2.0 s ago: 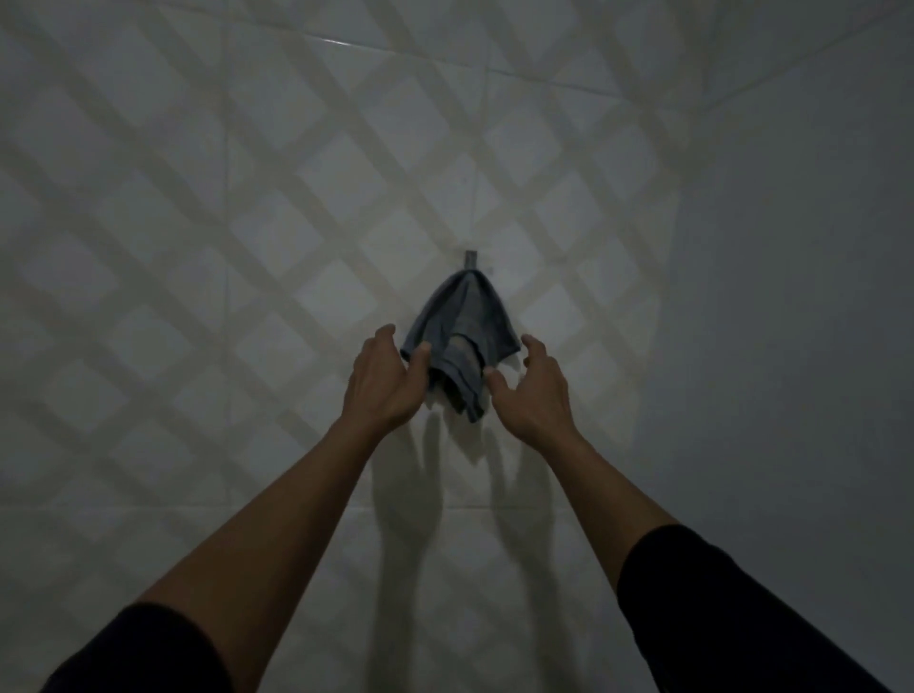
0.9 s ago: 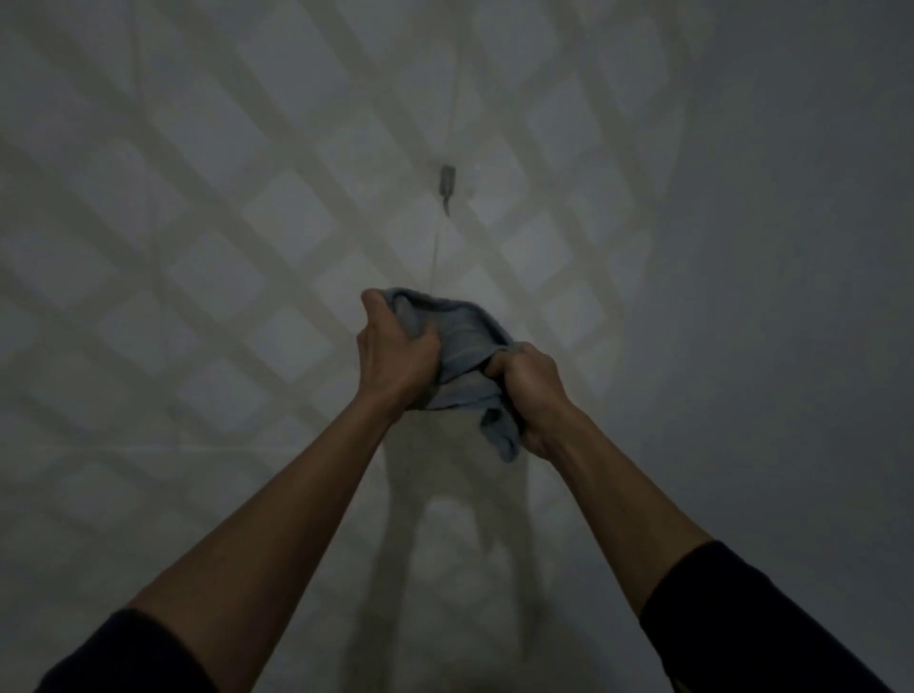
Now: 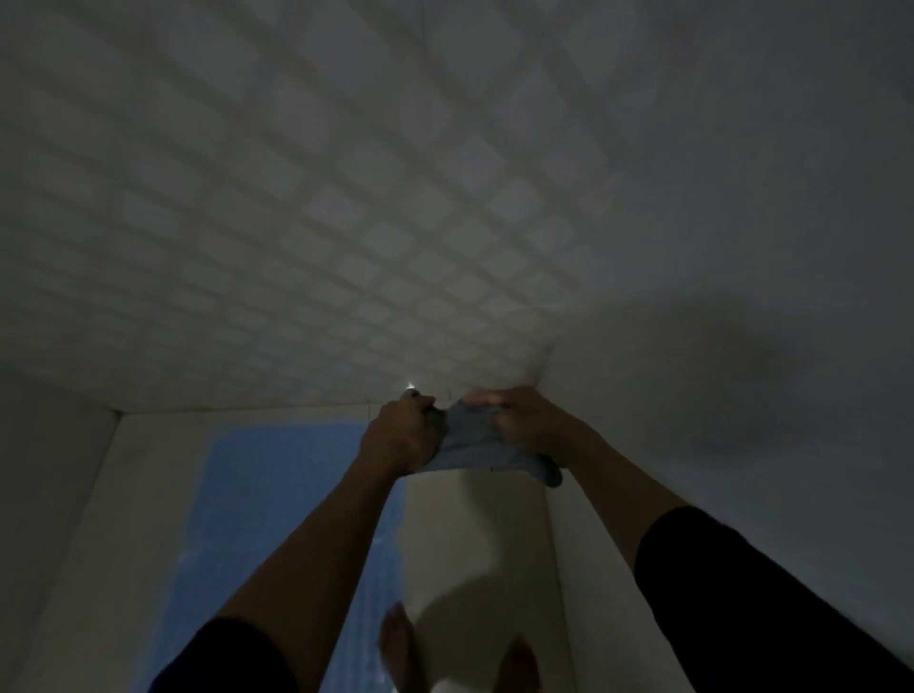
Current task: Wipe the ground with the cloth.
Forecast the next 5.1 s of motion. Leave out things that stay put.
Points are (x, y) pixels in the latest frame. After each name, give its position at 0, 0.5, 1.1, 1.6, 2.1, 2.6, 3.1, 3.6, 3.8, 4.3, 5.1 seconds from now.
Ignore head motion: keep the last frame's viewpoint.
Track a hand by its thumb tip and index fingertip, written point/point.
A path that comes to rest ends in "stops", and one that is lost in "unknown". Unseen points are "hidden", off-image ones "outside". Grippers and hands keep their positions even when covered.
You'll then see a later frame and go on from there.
gray cloth: (471, 439) (411, 457) (438, 461) (434, 426) (435, 420) (434, 422) (432, 440) (431, 473) (432, 481) (434, 528) (429, 611)
left hand: (441, 421)/(433, 410) (404, 442)/(397, 444) (431, 449)/(425, 449) (429, 417)/(421, 410) (431, 418)/(423, 406) (430, 417)/(419, 404) (429, 439)/(417, 421) (428, 470)/(416, 453) (428, 479)/(416, 461) (431, 526)/(418, 507) (425, 608)/(409, 586)
right hand: (488, 419)/(469, 404) (409, 437)/(412, 431) (441, 457)/(448, 442) (437, 425)/(443, 409) (437, 420)/(446, 403) (437, 422)/(447, 404) (434, 442)/(445, 423) (433, 474)/(445, 453) (435, 484)/(448, 462) (436, 532)/(448, 506) (432, 618)/(445, 587)

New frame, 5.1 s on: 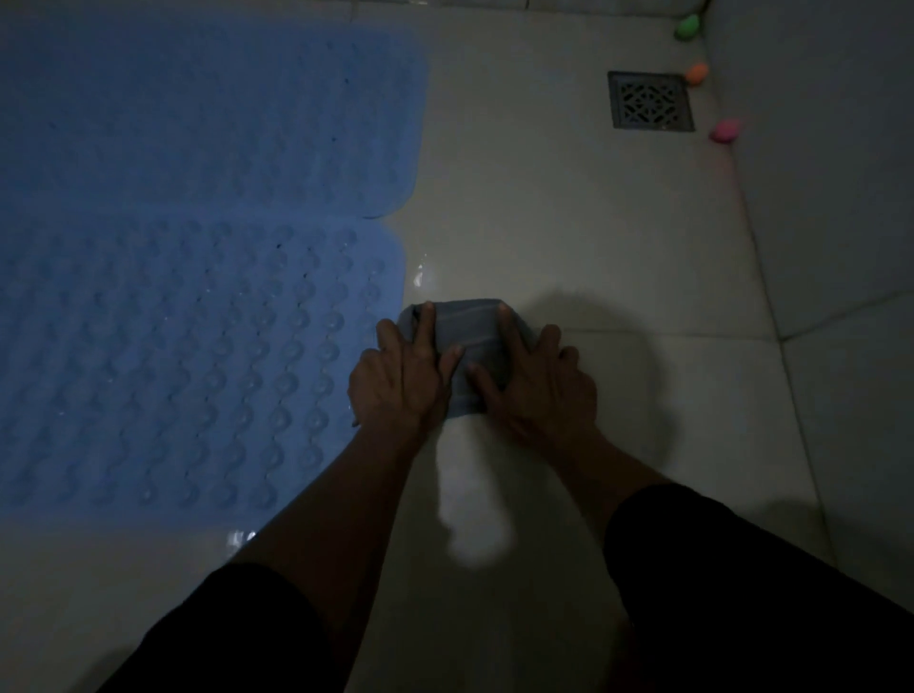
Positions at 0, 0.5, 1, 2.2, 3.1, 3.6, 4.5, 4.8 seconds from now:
gray cloth: (466, 354) (439, 478) (438, 553) (249, 629) (21, 636) outside outside outside
left hand: (458, 343)/(420, 297) (427, 470)/(392, 409) (426, 544)/(383, 483) (226, 640)/(153, 619) outside outside outside outside
right hand: (474, 362)/(511, 302) (443, 494)/(492, 424) (443, 577)/(485, 495) (275, 602)/(268, 527) (16, 608)/(12, 536) outside outside outside

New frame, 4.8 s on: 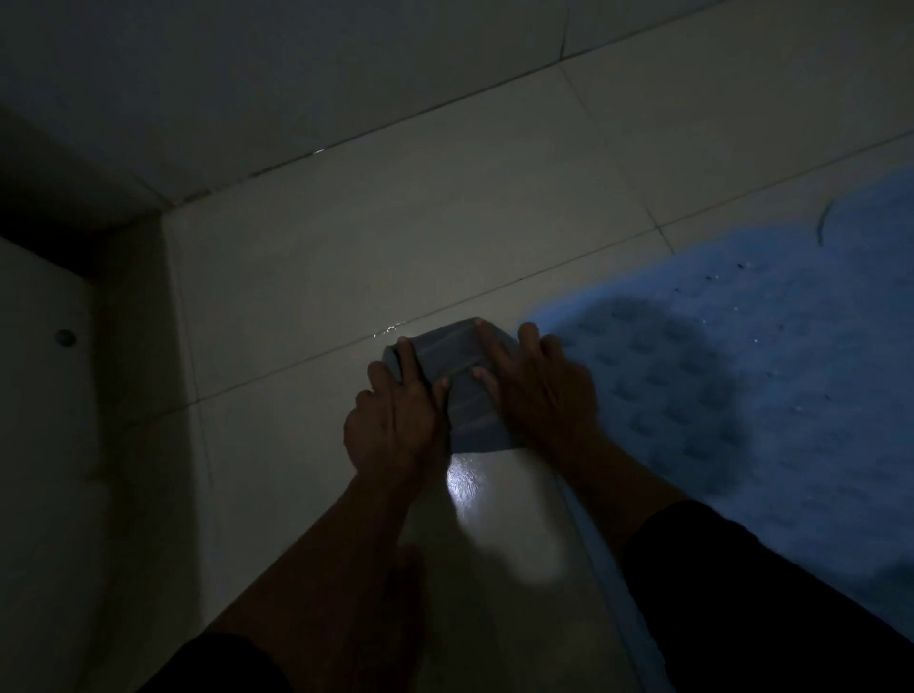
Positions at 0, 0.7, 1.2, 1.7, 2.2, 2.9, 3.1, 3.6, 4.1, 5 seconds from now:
gray cloth: (458, 387) (528, 265) (584, 244) (667, 222) (759, 182) (860, 141) (890, 126) outside outside outside
left hand: (447, 374)/(397, 338) (527, 239)/(522, 191) (591, 217)/(597, 170) (682, 192)/(683, 146) (776, 152)/(774, 108) (878, 112)/(884, 69) (910, 94)/(913, 51) outside outside outside
right hand: (481, 371)/(494, 325) (542, 256)/(591, 223) (604, 246)/(660, 222) (690, 223)/(707, 226) (781, 186)/(829, 165) (897, 141)/outside outside outside outside outside

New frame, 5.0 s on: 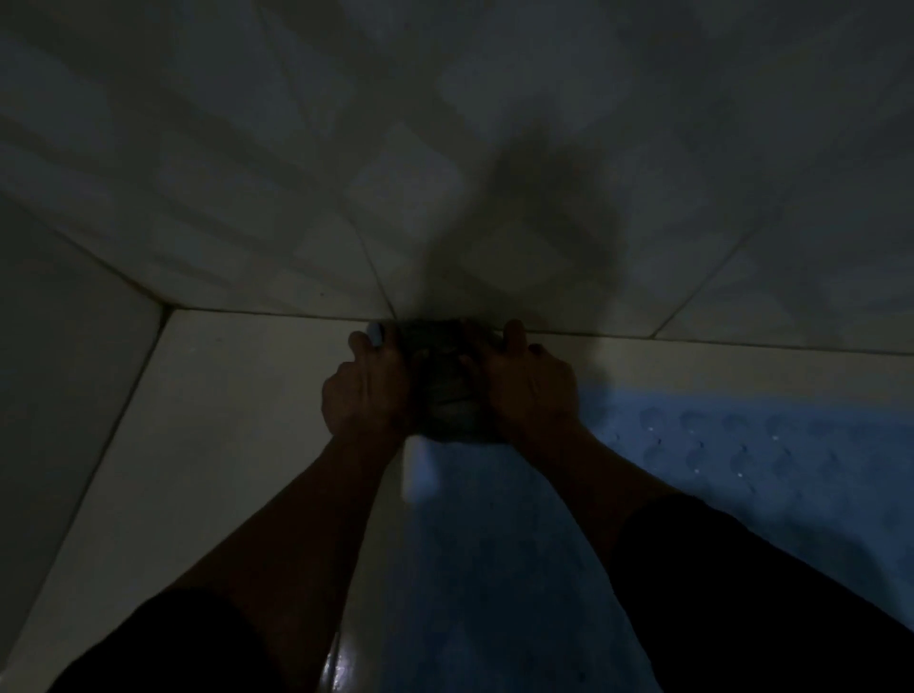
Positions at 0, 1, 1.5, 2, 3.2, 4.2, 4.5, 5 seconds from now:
gray cloth: (446, 380) (619, 391) (673, 397) (724, 402) outside outside outside outside
left hand: (423, 357)/(389, 328) (603, 364)/(545, 340) (646, 379)/(601, 371) (713, 377)/(657, 349) outside outside outside outside
right hand: (465, 358)/(467, 313) (647, 368)/(638, 330) (704, 377)/(696, 333) (760, 378)/(755, 336) outside outside outside outside

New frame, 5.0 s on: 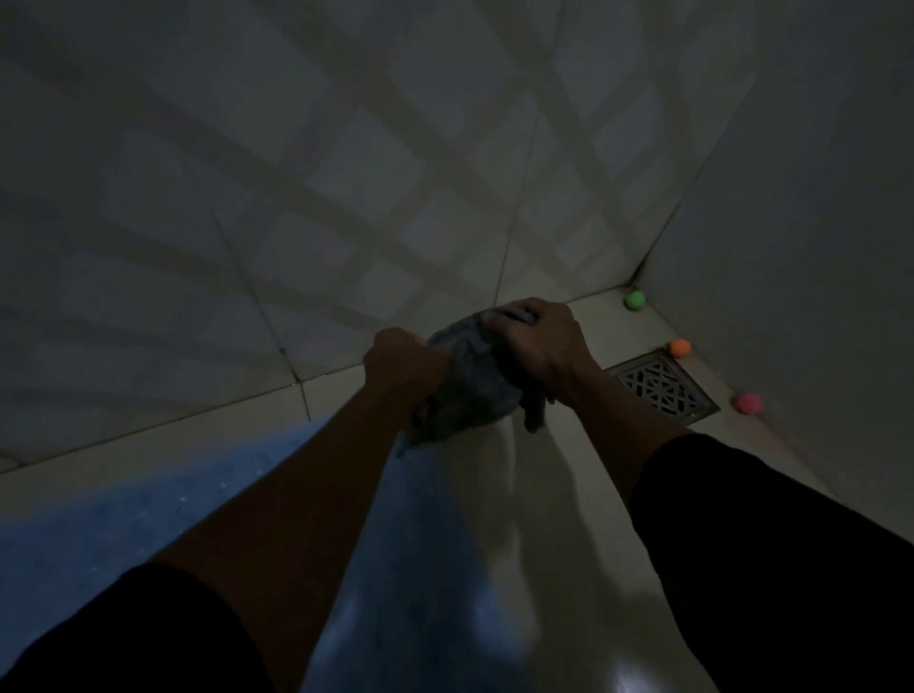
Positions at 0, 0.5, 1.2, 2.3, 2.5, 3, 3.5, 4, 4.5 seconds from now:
gray cloth: (476, 374) (485, 319) hidden hidden hidden hidden hidden hidden hidden
left hand: (449, 350)/(428, 368) (445, 305)/(442, 320) unknown
right hand: (492, 317)/(495, 318) (497, 251)/(496, 261) unknown

